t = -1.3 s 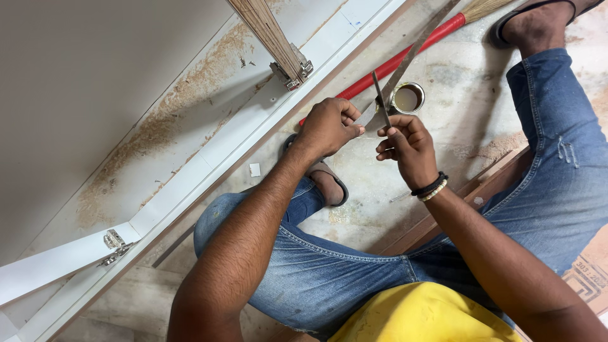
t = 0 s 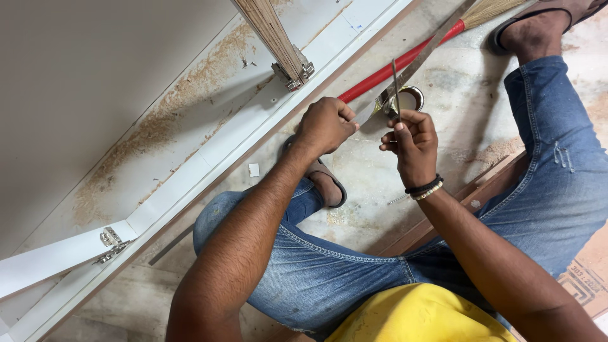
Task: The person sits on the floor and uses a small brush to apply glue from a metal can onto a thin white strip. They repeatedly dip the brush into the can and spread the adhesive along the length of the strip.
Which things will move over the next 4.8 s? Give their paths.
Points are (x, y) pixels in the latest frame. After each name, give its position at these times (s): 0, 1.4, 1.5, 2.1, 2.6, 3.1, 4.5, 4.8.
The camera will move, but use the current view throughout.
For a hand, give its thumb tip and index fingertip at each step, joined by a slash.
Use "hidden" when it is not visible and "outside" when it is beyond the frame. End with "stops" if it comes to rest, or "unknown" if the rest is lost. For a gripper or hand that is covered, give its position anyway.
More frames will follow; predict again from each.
short flat glue spreader: (396, 91) (373, 101) (374, 101) (390, 119) (376, 105) (371, 112) (376, 108) (375, 135)
left hand: (358, 127)/(352, 122) (362, 132)/(357, 117) (359, 142)/(363, 117) (360, 136)/(355, 118) (362, 138)/(358, 123) (356, 133)/(359, 112) (364, 138)/(365, 118) (363, 135)/(353, 124)
right hand: (399, 124)/(400, 115) (381, 133)/(381, 124) (376, 134)/(381, 122) (397, 150)/(399, 142) (385, 135)/(383, 126) (370, 147)/(377, 134) (377, 143)/(383, 129) (386, 165)/(388, 153)

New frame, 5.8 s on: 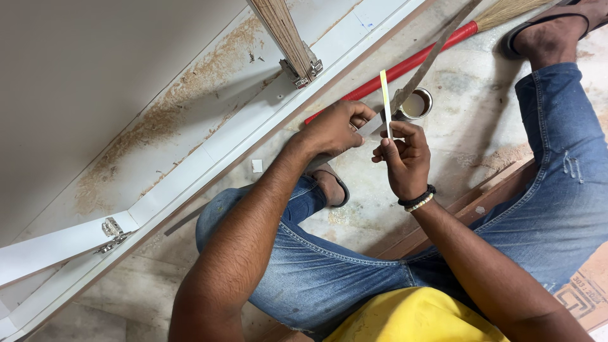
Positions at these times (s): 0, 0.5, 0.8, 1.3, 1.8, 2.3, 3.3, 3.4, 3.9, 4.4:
long thin edge-banding strip: (371, 124) (375, 121) (378, 120) (368, 125) (371, 122) (375, 122) (380, 117) (379, 118) (374, 126) (386, 111)
short flat glue spreader: (387, 105) (395, 130) (397, 106) (379, 110) (405, 132) (380, 111) (398, 107) (396, 106) (385, 110) (387, 141)
left hand: (365, 143)/(373, 121) (367, 137)/(360, 127) (370, 138)/(364, 130) (363, 145)/(368, 118) (360, 135)/(362, 120) (370, 139)/(366, 127) (373, 131)/(369, 120) (373, 132)/(368, 121) (367, 142)/(374, 122) (374, 129)/(366, 126)
right hand: (385, 140)/(392, 127) (402, 161)/(404, 151) (406, 136)/(401, 130) (381, 143)/(385, 131) (410, 158)/(411, 150) (390, 143)/(388, 132) (405, 139)/(403, 128) (402, 139)/(399, 130) (385, 146)/(391, 133) (394, 175)/(396, 162)

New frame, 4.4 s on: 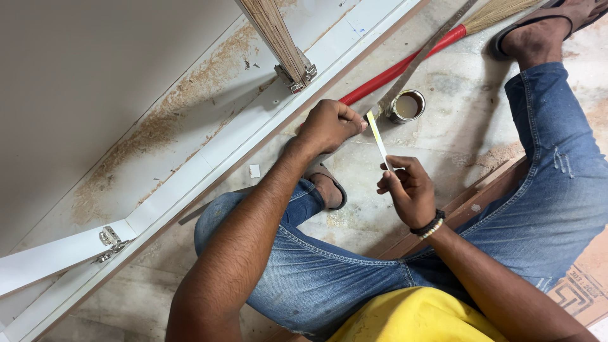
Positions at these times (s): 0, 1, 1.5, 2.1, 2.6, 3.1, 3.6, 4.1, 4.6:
long thin edge-banding strip: (376, 111) (365, 124) (364, 120) (364, 119) (365, 121) (366, 120) (370, 121) (370, 123) (370, 118)
short flat glue spreader: (379, 141) (374, 109) (379, 139) (386, 111) (379, 114) (383, 148) (391, 107) (380, 107) (391, 140)
right hand: (387, 174)/(388, 160) (381, 144)/(383, 131) (387, 173)/(389, 160) (396, 140)/(392, 132) (379, 148)/(383, 134) (393, 180)/(396, 167) (401, 137)/(397, 129) (385, 141)/(387, 128) (399, 173)/(400, 161)

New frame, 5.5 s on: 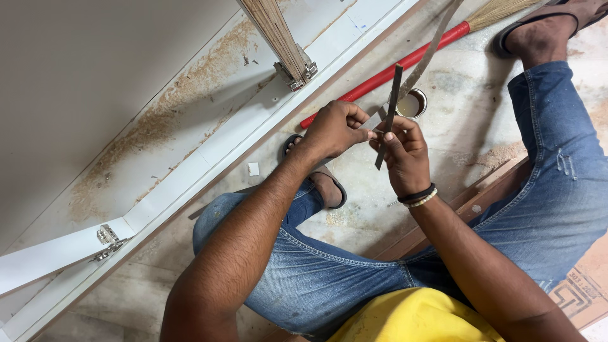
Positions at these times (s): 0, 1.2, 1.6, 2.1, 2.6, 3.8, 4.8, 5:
short flat glue spreader: (390, 112) (425, 112) (421, 115) (428, 120) (425, 119) (447, 108) (392, 135) (388, 144)
left hand: (372, 138)/(365, 126) (361, 127)/(358, 115) (361, 126)/(357, 113) (362, 129)/(358, 115) (360, 129)/(357, 116) (365, 130)/(360, 117) (358, 141)/(368, 120) (354, 137)/(364, 123)
right hand: (388, 135)/(389, 122) (445, 113)/(439, 113) (435, 124)/(435, 122) (441, 134)/(436, 132) (438, 133)/(426, 138) (453, 139)/(425, 132) (398, 164)/(400, 152) (401, 172)/(400, 161)

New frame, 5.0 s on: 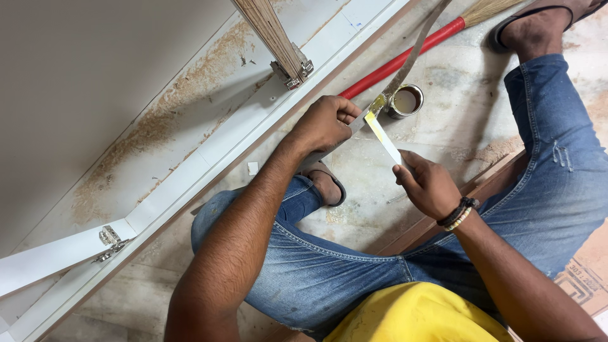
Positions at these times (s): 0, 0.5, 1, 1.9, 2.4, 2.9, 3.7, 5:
long thin edge-banding strip: (359, 123) (363, 123) (363, 122) (365, 121) (368, 120) (367, 119) (365, 103) (364, 107)
short flat glue spreader: (384, 140) (382, 144) (415, 111) (409, 111) (415, 103) (398, 105) (382, 126) (377, 134)
right hand: (397, 168)/(396, 157) (403, 164)/(387, 174) (427, 144)/(429, 117) (427, 143)/(430, 117) (426, 133)/(416, 120) (413, 137)/(402, 123) (388, 164)/(390, 143) (380, 169)/(381, 151)

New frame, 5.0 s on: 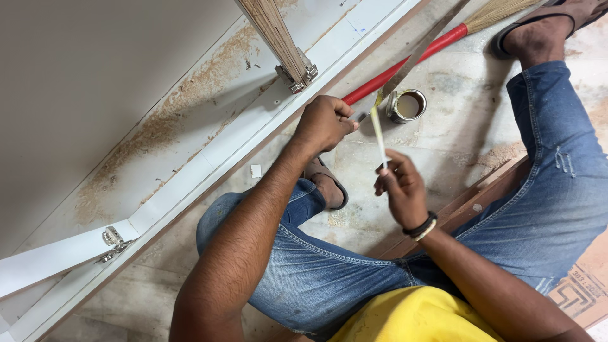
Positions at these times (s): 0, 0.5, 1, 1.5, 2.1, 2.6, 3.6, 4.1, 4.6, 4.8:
long thin edge-banding strip: (366, 109) (370, 113) (368, 124) (371, 121) (362, 119) (367, 109) (364, 110) (361, 112) (352, 116) (361, 114)
short flat glue spreader: (379, 136) (384, 103) (378, 129) (396, 105) (376, 110) (388, 95) (392, 85) (370, 99) (369, 131) (398, 112)
left hand: (357, 128)/(350, 116) (366, 130)/(357, 119) (363, 142)/(364, 120) (366, 137)/(357, 127) (359, 134)/(361, 111) (362, 126)/(353, 112) (359, 126)/(349, 119) (362, 126)/(351, 118) (351, 132)/(349, 112) (356, 133)/(349, 117)
right hand: (382, 171)/(383, 153) (396, 134)/(387, 124) (371, 162)/(375, 144) (406, 133)/(396, 126) (370, 145)/(375, 129) (395, 128)/(390, 113) (402, 117)/(395, 108) (385, 131)/(377, 120) (372, 163)/(373, 140) (398, 139)/(395, 122)

